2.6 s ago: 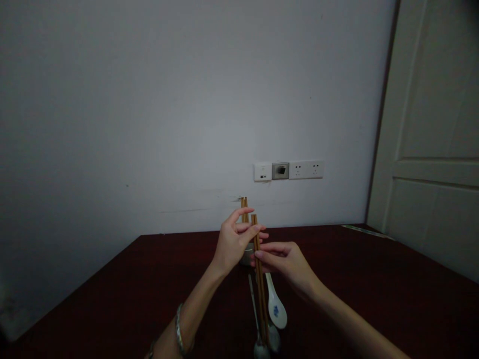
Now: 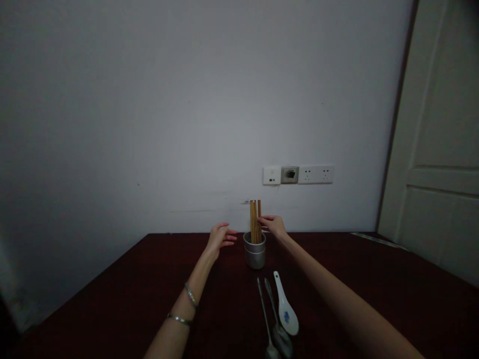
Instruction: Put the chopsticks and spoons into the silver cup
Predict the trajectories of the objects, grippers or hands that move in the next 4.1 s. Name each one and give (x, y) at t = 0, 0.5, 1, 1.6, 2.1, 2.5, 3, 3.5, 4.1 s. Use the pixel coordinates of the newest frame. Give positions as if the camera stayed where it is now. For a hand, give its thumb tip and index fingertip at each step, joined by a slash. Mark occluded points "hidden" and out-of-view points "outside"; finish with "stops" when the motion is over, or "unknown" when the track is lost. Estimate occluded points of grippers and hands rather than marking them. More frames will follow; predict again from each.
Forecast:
left hand: (229, 230)/(228, 224) (230, 231)/(229, 226) (230, 232)/(229, 227) (231, 233)/(229, 228) (231, 233)/(229, 229) (231, 235)/(230, 229) (231, 236)/(230, 231) (232, 236)/(232, 232) (233, 238)/(234, 234)

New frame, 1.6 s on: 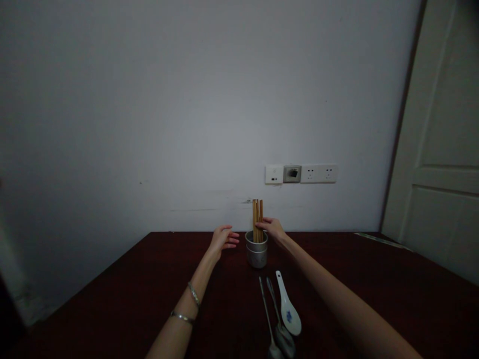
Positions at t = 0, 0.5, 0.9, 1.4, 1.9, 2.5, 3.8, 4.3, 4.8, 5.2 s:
thin round-bowled metal spoon: (268, 318) (268, 318) (268, 318) (268, 318) (268, 318) (268, 318) (268, 318) (262, 292) (256, 265) (251, 242)
left hand: (233, 232)/(231, 227) (233, 232)/(231, 228) (233, 234)/(232, 228) (233, 235)/(232, 230) (234, 236)/(234, 231) (235, 237)/(236, 233) (267, 316)/(272, 314) unknown
right hand: (256, 224)/(256, 221) (257, 222)/(256, 219) (255, 221)/(256, 219) (256, 219)/(256, 220) (256, 219)/(255, 220) (262, 221)/(261, 222) (297, 259)/(293, 263) stops

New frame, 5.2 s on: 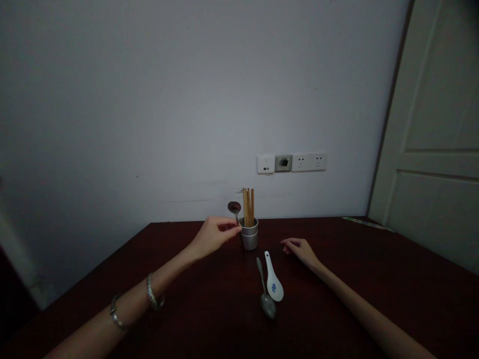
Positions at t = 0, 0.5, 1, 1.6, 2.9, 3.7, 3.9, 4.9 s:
thin round-bowled metal spoon: (239, 225) (233, 209) (236, 195) (241, 205) (247, 215) (241, 214) stops
left hand: (240, 229)/(241, 233) (235, 211)/(235, 214) (237, 192)/(236, 194) (241, 203)/(241, 207) (242, 217)/(243, 217) (240, 216)/(240, 216) (231, 212)/(231, 211) (257, 283)/(259, 282)
right hand: (284, 242)/(281, 245) (284, 241)/(281, 244) (259, 234)/(260, 217) (248, 237)/(248, 221) (250, 238)/(247, 222) (251, 238)/(247, 222) (251, 237)/(248, 220) (299, 245)/(295, 241)

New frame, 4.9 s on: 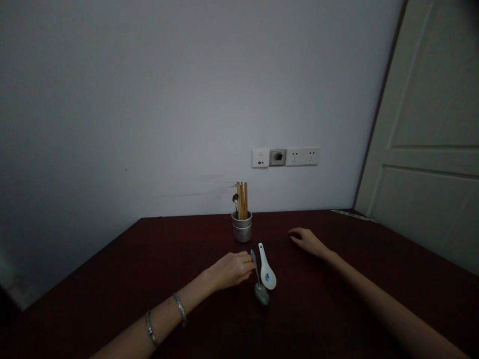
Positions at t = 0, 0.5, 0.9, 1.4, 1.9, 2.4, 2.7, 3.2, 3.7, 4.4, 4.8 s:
oval metal tablespoon: (258, 277) (258, 277) (259, 278) (259, 276) (246, 223) (246, 210) (246, 212) (246, 213) (247, 214) (247, 197) (243, 199)
left hand: (251, 273)/(253, 272) (254, 275)/(257, 273) (255, 276)/(257, 275) (250, 273)/(257, 270) (248, 227)/(249, 228) (248, 209)/(248, 211) (249, 209)/(248, 210) (250, 210)/(246, 212) (250, 213)/(246, 215) (228, 208)/(231, 211) (212, 220)/(216, 222)
right hand: (291, 236)/(287, 233) (292, 242)/(288, 237) (292, 242)/(287, 237) (292, 242)/(287, 237) (277, 232)/(272, 226) (247, 229)/(247, 219) (247, 226)/(246, 221) (246, 227)/(242, 226) (259, 187)/(255, 187) (251, 174)/(250, 177) (244, 179)/(244, 181)

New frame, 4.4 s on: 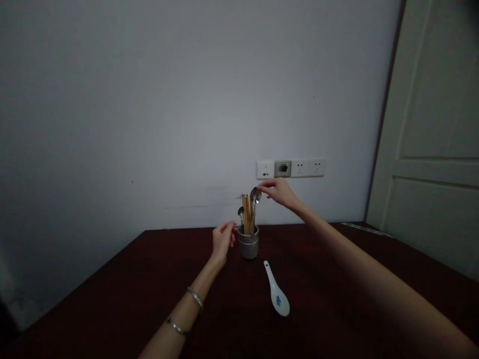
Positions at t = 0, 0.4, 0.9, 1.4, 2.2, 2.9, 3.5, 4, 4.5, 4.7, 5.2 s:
oval metal tablespoon: (254, 211) (249, 213) (247, 228) stops
white ceramic soup spoon: (277, 291) (277, 291) (277, 291) (277, 291) (277, 291) (277, 291) (277, 291) (277, 291) (275, 282) (269, 268) (263, 256)
left hand: (235, 223)/(237, 226) (218, 234)/(221, 236) (219, 238)/(222, 240) (220, 239)/(223, 241) (222, 238)/(225, 242) (227, 241)/(229, 245) (256, 260)/(251, 271) (272, 261)/(268, 271) (269, 252)/(262, 263) (263, 240)/(257, 252) (254, 230)/(252, 242)
right hand: (258, 188)/(256, 191) (250, 192)/(250, 194) (247, 211)/(247, 212) (248, 214)/(247, 215) (261, 207)/(258, 206) (292, 260)/(286, 252) (293, 260)/(287, 254) (293, 260)/(287, 254) (293, 260)/(287, 254) (291, 259)/(286, 253) (272, 274)/(270, 281)

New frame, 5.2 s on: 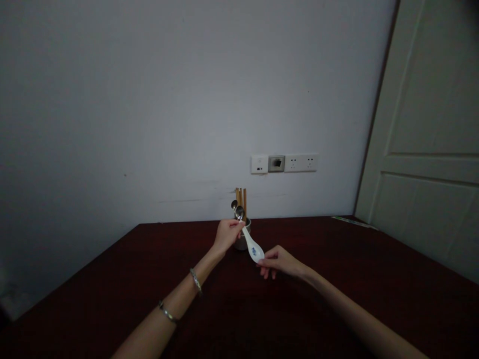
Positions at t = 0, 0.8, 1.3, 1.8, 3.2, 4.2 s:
white ceramic soup spoon: (253, 246) (260, 242) (260, 220) (251, 203) (244, 224) (245, 222)
left hand: (245, 222)/(243, 233) (257, 262)/(256, 272) (261, 266)/(258, 275) (260, 267)/(258, 278) (259, 266)/(257, 278) (228, 250)/(227, 257)
right hand: (261, 263)/(259, 269) (266, 228)/(265, 233) (267, 206)/(266, 211) (253, 191)/(255, 194) (246, 219)/(248, 219) unknown

